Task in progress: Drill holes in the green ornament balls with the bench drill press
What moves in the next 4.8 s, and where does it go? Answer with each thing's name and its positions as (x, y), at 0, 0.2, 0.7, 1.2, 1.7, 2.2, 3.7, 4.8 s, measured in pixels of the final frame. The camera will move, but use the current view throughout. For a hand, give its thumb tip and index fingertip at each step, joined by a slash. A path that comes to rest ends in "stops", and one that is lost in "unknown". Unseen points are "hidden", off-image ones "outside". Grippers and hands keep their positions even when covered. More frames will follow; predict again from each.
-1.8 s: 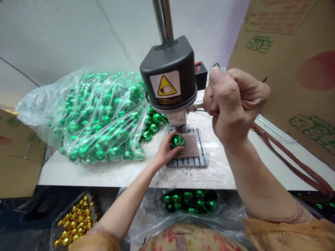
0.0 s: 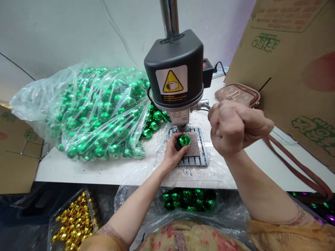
green ornament ball: (184, 142) (184, 142) (184, 142) (184, 199) hidden hidden hidden hidden
green ornament ball: (147, 134) (147, 134) (147, 134) (147, 134) (144, 133) (176, 138) (183, 142) (170, 196)
left hand: (189, 144)/(182, 135) (189, 144)/(182, 135) (190, 144)/(182, 135) (192, 208)/(189, 191) (150, 137)/(153, 131) (179, 140)/(173, 132) (190, 147)/(182, 135) (181, 203)/(179, 184)
right hand: (218, 108)/(226, 134) (214, 117)/(230, 138) (212, 119)/(229, 141) (220, 67)/(226, 108) (221, 70)/(224, 112) (222, 72)/(226, 111) (214, 116)/(229, 139) (221, 69)/(227, 109)

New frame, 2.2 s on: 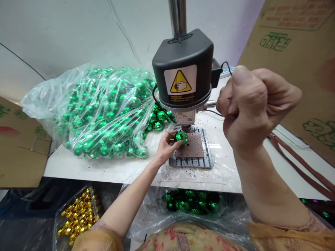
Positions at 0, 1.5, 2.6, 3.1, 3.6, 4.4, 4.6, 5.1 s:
green ornament ball: (181, 138) (189, 142) (176, 197) hidden hidden hidden hidden hidden
green ornament ball: hidden hidden hidden (157, 123) (177, 135) (188, 142) stops
left hand: (183, 140)/(177, 132) (194, 148)/(186, 136) (184, 205)/(182, 185) (165, 127)/(165, 123) (177, 137)/(170, 131) (191, 147)/(186, 135) stops
right hand: (233, 71)/(235, 112) (222, 117)/(237, 140) (232, 69)/(237, 109) (232, 68)/(235, 110) (233, 72)/(237, 112) (233, 70)/(239, 114) (231, 87)/(238, 123) (224, 113)/(235, 139)

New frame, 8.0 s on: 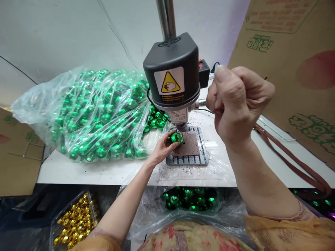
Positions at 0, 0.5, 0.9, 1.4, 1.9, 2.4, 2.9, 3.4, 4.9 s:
green ornament ball: (176, 139) (185, 140) (184, 139) (183, 139) (182, 139) (178, 145) (176, 221) hidden hidden
left hand: (179, 142)/(176, 131) (187, 146)/(182, 134) (188, 146)/(183, 134) (188, 146)/(183, 134) (188, 146)/(183, 134) (187, 146)/(180, 137) (168, 160)/(169, 153) unknown
right hand: (215, 67)/(222, 108) (217, 67)/(225, 106) (215, 94)/(223, 126) (212, 110)/(223, 133) (208, 121)/(225, 138) (211, 75)/(221, 111) (213, 68)/(221, 107) (214, 69)/(223, 109) (211, 43)/(220, 87)

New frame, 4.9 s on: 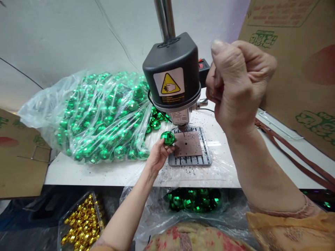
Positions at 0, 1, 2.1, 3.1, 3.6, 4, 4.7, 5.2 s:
green ornament ball: (167, 139) (187, 140) (185, 140) (182, 145) (171, 208) stops
green ornament ball: hidden hidden hidden hidden hidden (155, 121) (181, 138) (186, 141)
left hand: (167, 137)/(169, 136) (192, 144)/(186, 133) (192, 146)/(186, 134) (189, 150)/(181, 139) (175, 185)/(175, 174) (163, 124)/(161, 120) (183, 141)/(179, 132) (190, 146)/(184, 134)
right hand: (211, 42)/(222, 87) (221, 32)/(223, 82) (214, 111)/(226, 134) (215, 73)/(224, 111) (218, 71)/(222, 110) (216, 77)/(221, 112) (217, 79)/(224, 112) (215, 79)/(225, 112)

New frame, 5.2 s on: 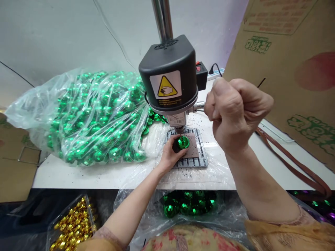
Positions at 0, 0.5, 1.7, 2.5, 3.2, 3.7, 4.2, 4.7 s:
green ornament ball: (183, 143) (183, 143) (177, 149) hidden hidden hidden hidden hidden
green ornament ball: hidden hidden hidden hidden (167, 135) (178, 138) (183, 142) (183, 142)
left hand: (186, 148)/(181, 136) (187, 148)/(181, 136) (183, 153)/(176, 144) (152, 138)/(155, 135) (165, 132)/(162, 128) (179, 139)/(175, 133) (187, 148)/(181, 137) (188, 149)/(180, 137)
right hand: (212, 83)/(221, 117) (214, 107)/(227, 134) (212, 69)/(222, 108) (215, 71)/(220, 111) (214, 76)/(221, 113) (219, 80)/(213, 109) (212, 82)/(218, 113) (214, 96)/(223, 127)

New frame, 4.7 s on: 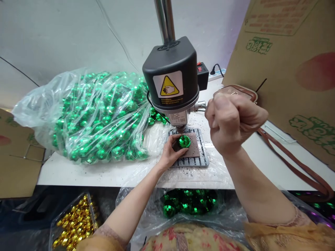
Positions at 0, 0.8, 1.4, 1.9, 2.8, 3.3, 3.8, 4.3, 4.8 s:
green ornament ball: hidden hidden hidden hidden (161, 121) (159, 124) (176, 141) (181, 140) (183, 142)
left hand: (189, 148)/(181, 137) (189, 148)/(181, 137) (187, 148)/(179, 138) (169, 212)/(172, 196) (159, 127)/(164, 121) (163, 126)/(162, 119) (176, 144)/(173, 134) (182, 144)/(178, 134) (187, 146)/(181, 136)
right hand: (214, 95)/(223, 125) (210, 121)/(226, 139) (213, 74)/(220, 111) (215, 78)/(219, 113) (214, 84)/(224, 121) (213, 87)/(221, 118) (215, 85)/(222, 118) (217, 83)/(218, 118) (217, 90)/(222, 123)

